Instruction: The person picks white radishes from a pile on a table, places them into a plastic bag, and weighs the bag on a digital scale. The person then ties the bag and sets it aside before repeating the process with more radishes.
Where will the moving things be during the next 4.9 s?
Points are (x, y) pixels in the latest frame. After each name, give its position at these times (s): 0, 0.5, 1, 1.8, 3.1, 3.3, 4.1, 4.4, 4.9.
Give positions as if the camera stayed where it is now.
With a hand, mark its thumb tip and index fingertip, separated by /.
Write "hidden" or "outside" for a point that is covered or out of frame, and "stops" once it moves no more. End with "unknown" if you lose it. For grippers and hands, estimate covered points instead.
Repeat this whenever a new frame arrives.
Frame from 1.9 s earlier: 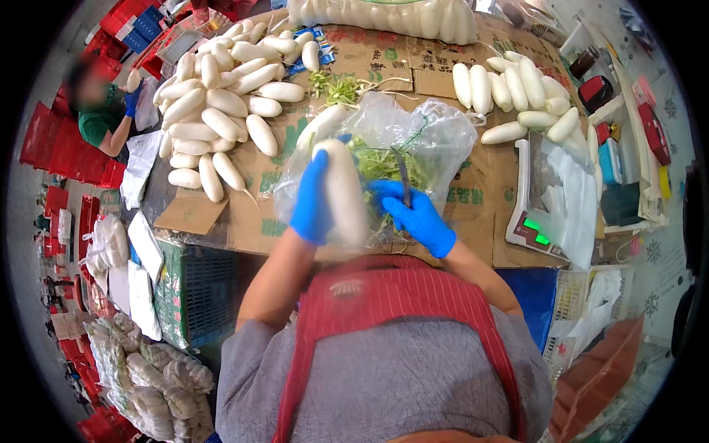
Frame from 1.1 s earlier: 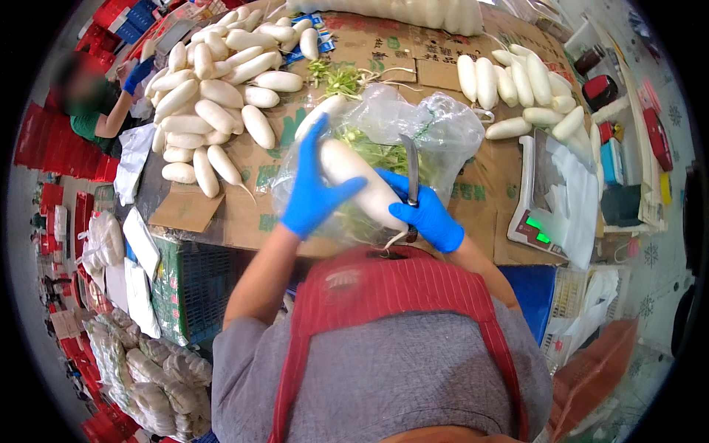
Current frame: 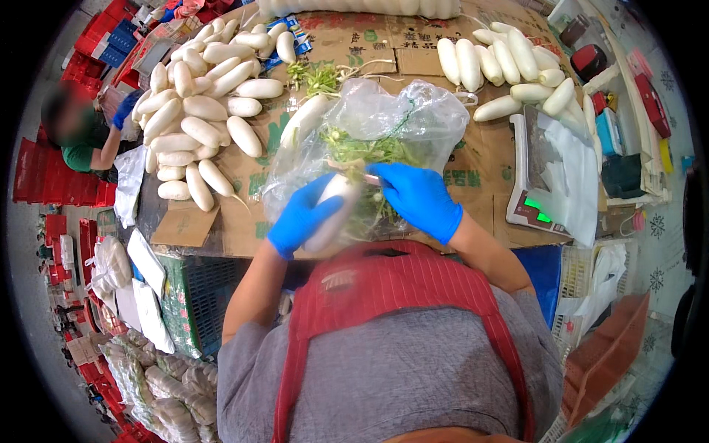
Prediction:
large white radish: (333, 210) (329, 211) (356, 158) (363, 174) (408, 172) (397, 165) (377, 166) (372, 178) (377, 182)
curved knife: (373, 179) (393, 175) (416, 171) (426, 156) (439, 172) (433, 174) (408, 188) (429, 196) (431, 197)
left hand: (341, 200)/(338, 175) (334, 211)/(332, 179) (293, 125)/(313, 108) (315, 148)/(333, 145) (407, 194)/(395, 167) (401, 186)/(389, 162) (344, 138)/(371, 134) (335, 143)/(352, 136) (329, 130)/(351, 129)
right hand: (384, 184)/(376, 173) (411, 183)/(406, 176) (403, 163)/(379, 166) (407, 176)/(397, 155) (422, 161)/(414, 158) (405, 180)/(410, 151) (388, 210)/(398, 156) (409, 214)/(398, 165) (400, 215)/(401, 171)

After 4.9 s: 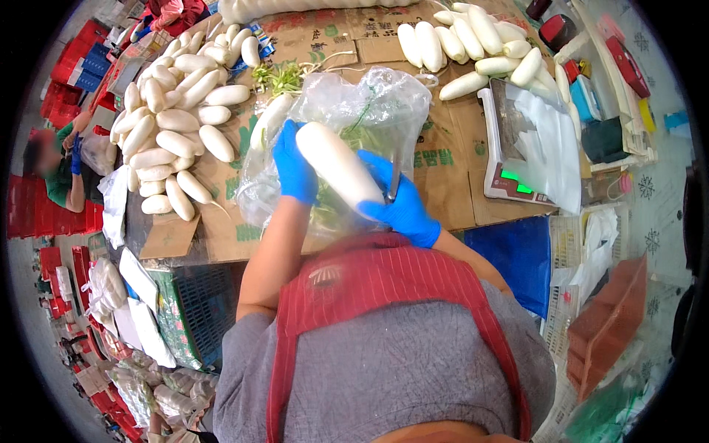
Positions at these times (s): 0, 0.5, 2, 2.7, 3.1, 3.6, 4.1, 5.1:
large white radish: (339, 168) (345, 174) (577, 120) (579, 121) (579, 121) hidden hidden hidden
curved knife: (394, 177) (402, 198) (544, 99) (456, 147) (450, 137) (441, 126) (431, 114) (431, 114)
clear plastic bag with radish greens: (338, 144) (338, 144) (348, 144) (335, 155) (343, 152) (343, 163) (320, 150) (235, 183)
white plastic string: hidden hidden hidden hidden hidden (437, 90) (387, 103) (370, 106)
left hand: (292, 125)/(313, 122) (288, 151)/(313, 151) (346, 161)/(347, 147) (240, 208)/(214, 211) (281, 189)/(278, 182) (309, 229)/(286, 209) (293, 189)/(297, 182) (190, 232)/(200, 214)
right hand: (364, 197)/(363, 155) (393, 159)/(371, 171) (568, 86)/(560, 85) (453, 130)/(448, 122) (403, 119)/(402, 108) (398, 173)/(395, 169) (307, 215)/(306, 209) (288, 230)/(289, 232)

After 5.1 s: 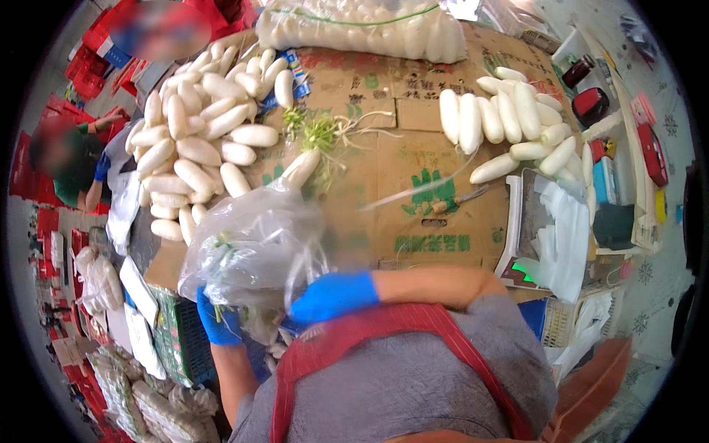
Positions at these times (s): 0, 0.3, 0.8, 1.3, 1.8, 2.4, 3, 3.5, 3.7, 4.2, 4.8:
clear plastic bag with radish greens: (257, 249) (244, 267) (255, 275) (256, 255) (295, 261) (296, 262) (307, 237) (304, 221) (303, 219) (304, 205) (280, 359)
bunch of radish leaf trimmings: (315, 131) (315, 131) (332, 152) (335, 180) (389, 144) (281, 238) (288, 217) (293, 202) (290, 198) hidden hidden
white plastic string: (404, 194) (336, 212) (354, 190) (360, 231) (397, 189) (349, 232) (373, 229) (396, 263) (408, 214) (399, 186) (353, 312)
left hand: (205, 286)/(216, 267) (211, 312)/(213, 296) (219, 315)/(220, 301) (234, 291)/(243, 274) (226, 278)/(229, 260) (271, 303)/(261, 283) (307, 283)/(309, 275) (270, 223)/(282, 219) (272, 224)/(279, 217) (279, 224)/(246, 217) (293, 392)/(280, 394)
right hand: (309, 309)/(308, 309) (280, 182)/(279, 184) (319, 150)/(313, 138) (324, 190)/(325, 154) (384, 155)/(383, 144) (277, 257)/(267, 237) (362, 181)/(352, 173) (398, 248)/(383, 227) (397, 177)/(394, 147) (370, 181)/(367, 171) (312, 340)/(304, 333)

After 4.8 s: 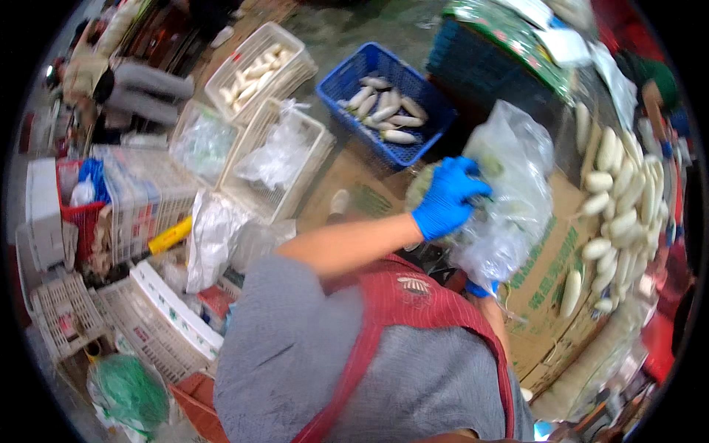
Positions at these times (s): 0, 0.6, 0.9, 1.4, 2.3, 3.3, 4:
clear plastic bag with radish greens: (496, 199) (246, 140) (253, 137) hidden hidden hidden hidden
white plastic string: (504, 308) (285, 160) hidden hidden hidden hidden hidden
thin radish root scrap: (558, 352) (558, 352) (558, 352) (558, 352) (558, 352) (578, 226) hidden
left hand: (471, 203)/(484, 192) (242, 159)/(238, 142) (270, 173)/(265, 158) (406, 166)/(415, 162) (505, 291)/(508, 288) (472, 185)/(472, 188) (471, 378)/(466, 378)
right hand: (489, 239)/(491, 228) (267, 167)/(266, 160) (284, 192)/(283, 190) (449, 254)/(452, 245) (534, 344)/(541, 344) (537, 221)/(555, 206) (362, 427)/(366, 414)

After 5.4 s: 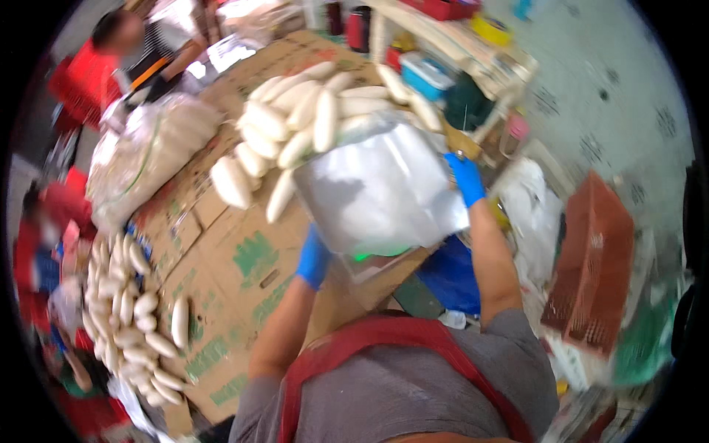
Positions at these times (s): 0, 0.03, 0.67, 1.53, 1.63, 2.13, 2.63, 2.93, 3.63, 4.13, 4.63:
curved knife: (456, 155) (455, 159) (424, 244) (350, 264) (346, 250) (379, 269) (379, 269) (379, 269) (379, 269) (379, 269) hidden
white radish with a green stem: (181, 321) (181, 321) (181, 321) (167, 330) stops
digital scale: (374, 202) (379, 202) (325, 271) (224, 329) stops
stack of flat plastic bags: (397, 188) (398, 189) (359, 247) (253, 318) (251, 318) (273, 306) (363, 219) (342, 237) (332, 251) stops
clear plastic bag with a QR label: hidden hidden hidden (206, 292) (206, 292) (206, 292) (206, 292) (206, 292) (218, 270) (250, 265) (148, 383)
left hand: (324, 228)/(331, 220) (329, 226)/(336, 218) (292, 281)/(296, 271) (185, 346)/(182, 334) (206, 337)/(196, 321) (253, 307)/(247, 283) (310, 250)/(300, 218) (308, 275)/(290, 254) (212, 292)/(208, 285) (224, 338)/(219, 319) (178, 412)/(172, 396)
right hand: (451, 162)/(447, 164) (451, 162)/(446, 165) (429, 221)/(423, 228) (366, 245)/(371, 243) (369, 232)/(380, 223) (301, 294)/(301, 282) (374, 231)/(371, 223) (400, 209)/(397, 198) (412, 195)/(412, 185) (294, 282)/(282, 246) (174, 396)/(152, 372)

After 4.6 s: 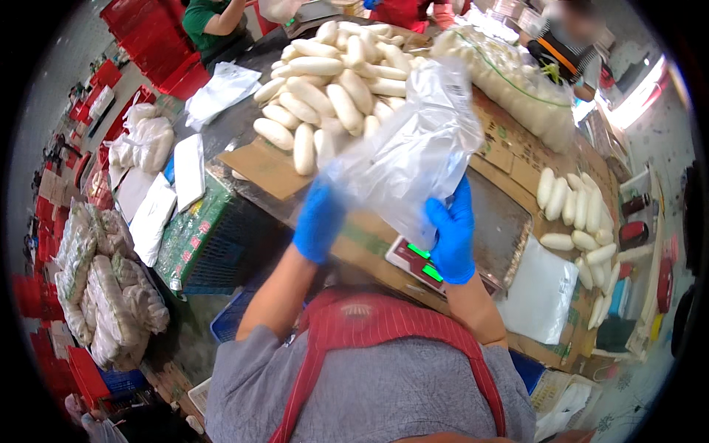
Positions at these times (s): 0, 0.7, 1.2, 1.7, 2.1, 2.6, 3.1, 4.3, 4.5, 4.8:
clear plastic bag with a QR label: (412, 155) (335, 193) (351, 224) (339, 188) (338, 198) (363, 131) (362, 141) (382, 167) (336, 191) (344, 188)
left hand: (345, 194)/(357, 180) (332, 198)/(331, 196) (321, 204)/(321, 185) (283, 174)/(294, 168) (302, 159)/(308, 152) (320, 200)/(333, 188) (329, 212)/(349, 203) (314, 197)/(324, 191) (296, 177)/(307, 178) (309, 174)/(319, 176)
right hand: (425, 206)/(440, 166) (374, 206)/(369, 199) (382, 190)/(378, 185) (340, 201)/(335, 190) (323, 147)/(321, 154) (390, 90)/(368, 87) (450, 104)/(416, 79) (391, 162)/(390, 159) (361, 216)/(365, 220) (342, 115)/(360, 100)

